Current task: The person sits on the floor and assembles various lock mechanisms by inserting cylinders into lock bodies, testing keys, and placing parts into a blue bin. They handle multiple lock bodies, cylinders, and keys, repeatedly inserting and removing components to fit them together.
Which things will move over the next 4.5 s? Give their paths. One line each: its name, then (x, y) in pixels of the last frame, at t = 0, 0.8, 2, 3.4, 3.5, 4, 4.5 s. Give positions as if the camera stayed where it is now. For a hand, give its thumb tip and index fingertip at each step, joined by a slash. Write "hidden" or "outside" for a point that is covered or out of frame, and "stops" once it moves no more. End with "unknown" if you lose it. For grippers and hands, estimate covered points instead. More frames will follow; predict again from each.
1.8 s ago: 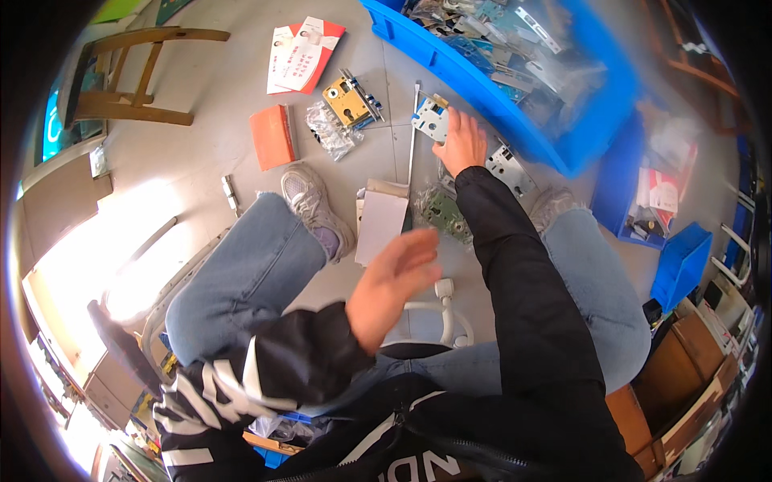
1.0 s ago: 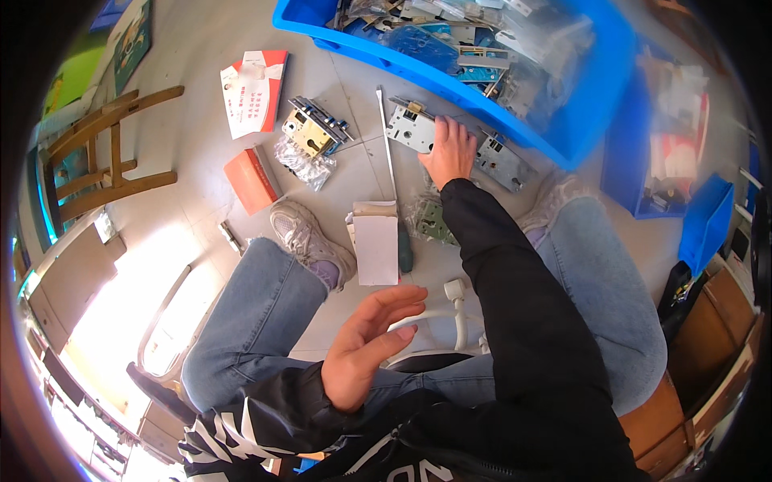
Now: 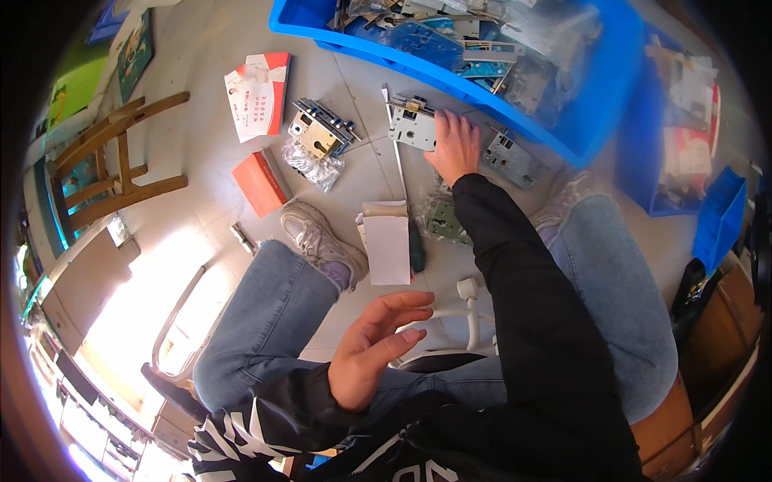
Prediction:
silver lock body: (417, 128) (428, 126) (408, 169) (398, 175) stops
bagged narrow silver lock part: hidden (490, 196) hidden (463, 193) (470, 195) (477, 205) (477, 205)
left hand: (414, 336)/(424, 296) (417, 325)/(425, 289) (419, 373)/(431, 356) (440, 369)/(453, 356) (439, 368)/(452, 356) (466, 399)/(473, 393) (448, 365)/(458, 362)
right hand: (431, 146)/(439, 113) (392, 163)/(396, 130) (437, 171)/(430, 143) (473, 194)/(478, 176) (474, 198)/(483, 179) (463, 223)/(471, 207) (481, 94)/(487, 77)

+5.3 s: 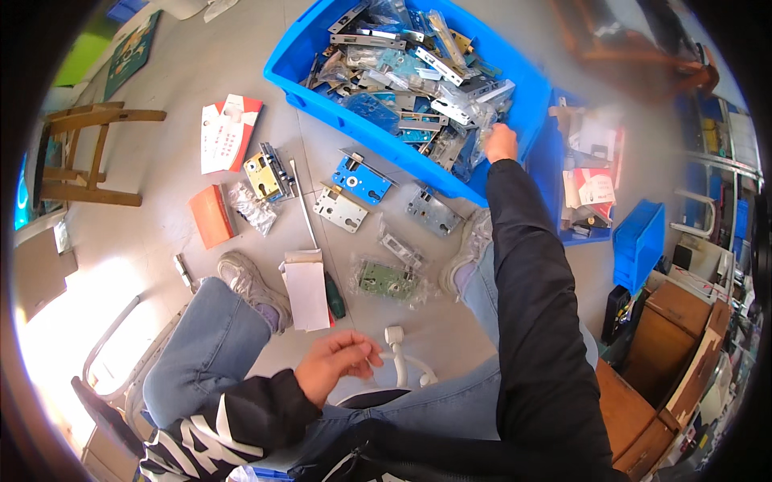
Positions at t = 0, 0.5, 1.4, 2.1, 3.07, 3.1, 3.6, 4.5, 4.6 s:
bagged brass lock body: hidden (490, 129) (223, 298) (219, 314) (286, 267) (287, 268) (340, 204) (330, 267) (332, 265)
empty clear plastic bag: hidden (576, 106) (392, 213) hidden hidden hidden hidden hidden hidden
left hand: (366, 347)/(376, 351) (345, 261)/(369, 241) (166, 235)/(235, 202) (154, 236)/(237, 203) (179, 195)/(206, 179) (180, 197)/(206, 180) (130, 198)/(146, 185) (324, 260)/(318, 243) (328, 265)/(327, 245)
right hand: (488, 133)/(492, 133) (559, 162)/(542, 128) (424, 253)/(429, 254) (319, 358)/(305, 342) (354, 295)/(358, 270) (356, 291)/(361, 266) (430, 212)/(425, 182) (331, 319)/(345, 236) (330, 315)/(348, 240)

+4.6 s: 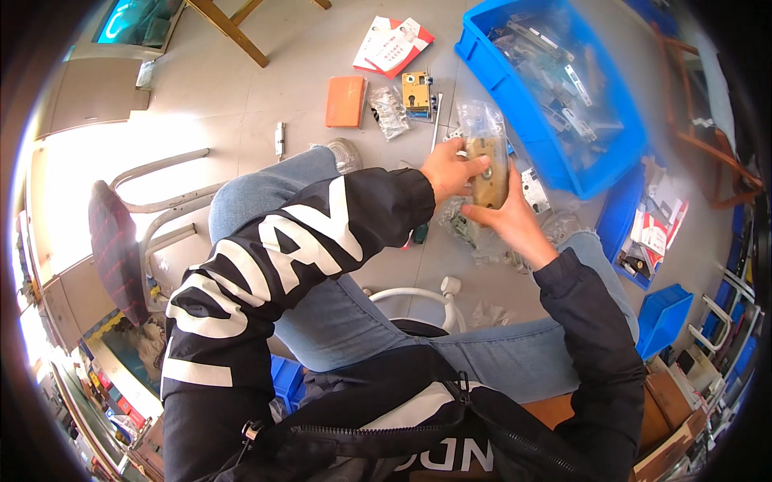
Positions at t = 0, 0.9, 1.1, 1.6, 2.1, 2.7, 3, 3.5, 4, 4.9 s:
bagged brass lock body: (486, 166) (505, 147) (501, 141) (457, 131) (447, 107) (450, 75) stops
clear bag of small parts: (390, 112) (390, 112) (390, 112) (390, 112) (390, 112) (390, 112) (390, 112) (385, 113) (403, 113) (482, 225)
left hand: (491, 160)/(482, 153) (446, 198)/(442, 185) (450, 223)/(449, 215) (479, 239)/(480, 228) (457, 233)/(460, 211) (458, 246)/(463, 217) (460, 245)/(464, 216) (406, 235)/(407, 215) (401, 186)/(393, 186) (499, 260)/(494, 257)
right hand: (469, 203)/(499, 158) (492, 176)/(523, 146) (491, 175)/(532, 136) (468, 131)/(474, 132) (454, 116)/(467, 107) (467, 79)/(469, 68) (413, 104)/(411, 94) (387, 127)/(388, 101) (413, 125)/(410, 107) (519, 180)/(494, 183)

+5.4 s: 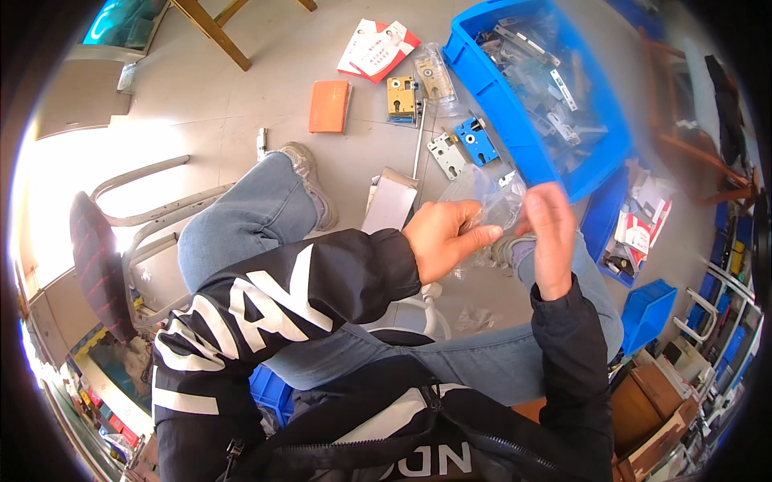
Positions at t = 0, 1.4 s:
clear bag of small parts: (485, 205) (287, 129)
left hand: (493, 234)/(471, 241) (202, 145)/(205, 145)
right hand: (530, 194)/(517, 205) (482, 232)/(491, 219)

